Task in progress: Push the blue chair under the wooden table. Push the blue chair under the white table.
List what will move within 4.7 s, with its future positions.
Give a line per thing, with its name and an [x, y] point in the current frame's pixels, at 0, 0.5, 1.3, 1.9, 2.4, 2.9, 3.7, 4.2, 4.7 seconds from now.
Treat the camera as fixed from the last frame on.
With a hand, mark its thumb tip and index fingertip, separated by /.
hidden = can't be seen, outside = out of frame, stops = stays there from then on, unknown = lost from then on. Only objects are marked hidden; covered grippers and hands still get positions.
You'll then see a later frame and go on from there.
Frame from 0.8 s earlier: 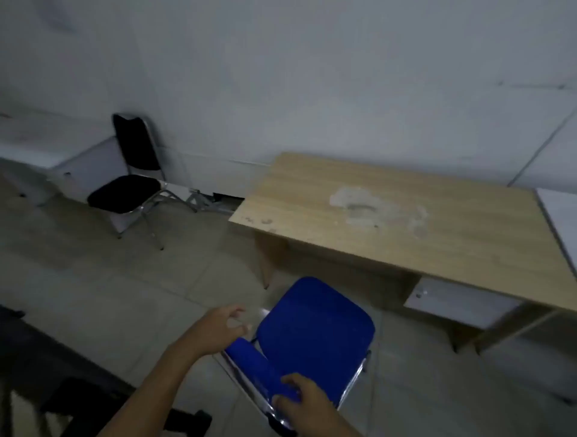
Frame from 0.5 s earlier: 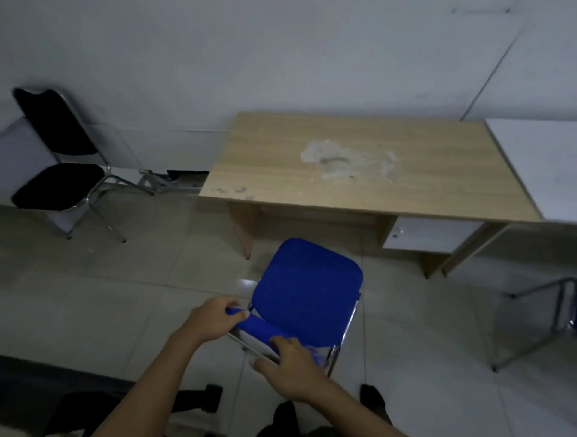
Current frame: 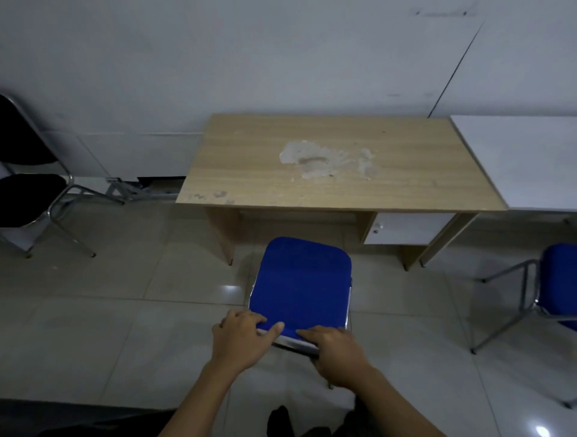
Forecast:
blue padded chair with chrome frame: [299, 296] [323, 278] [319, 217] [303, 198] [279, 245] stops
blue padded chair with chrome frame: [557, 288] [557, 288] [557, 288] [557, 288] [557, 288] [557, 288] outside outside outside
left hand: [281, 322]/[266, 322] [333, 320]/[305, 308] [313, 231]/[294, 233] [298, 196]/[283, 203] [382, 202]/[383, 202] outside outside outside outside
right hand: [310, 351]/[298, 327] [345, 327]/[356, 306] [327, 234]/[334, 236] [312, 203]/[322, 202] [384, 197]/[380, 201] outside outside outside outside

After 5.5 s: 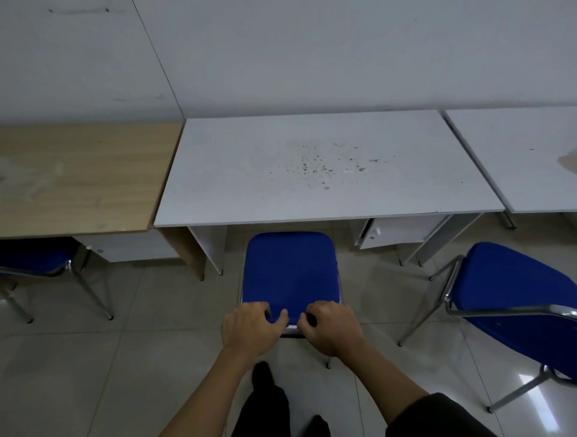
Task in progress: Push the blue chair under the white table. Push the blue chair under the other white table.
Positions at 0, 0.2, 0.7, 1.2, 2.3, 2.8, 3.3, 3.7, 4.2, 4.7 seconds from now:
blue padded chair with chrome frame: [291, 279] [289, 262] [285, 243] [285, 240] [363, 233] stops
blue padded chair with chrome frame: [516, 297] [516, 297] [516, 297] [516, 297] [509, 303] [500, 304] [512, 294] [516, 287] [519, 268] [518, 264]
left hand: [288, 309]/[270, 323] [285, 281]/[269, 294] [280, 226]/[267, 239] [277, 207]/[266, 219] [573, 302]/[559, 295] outside outside outside outside outside
right hand: [301, 313]/[315, 327] [299, 285]/[311, 297] [294, 229]/[306, 238] [292, 206]/[302, 217] outside outside outside outside outside outside

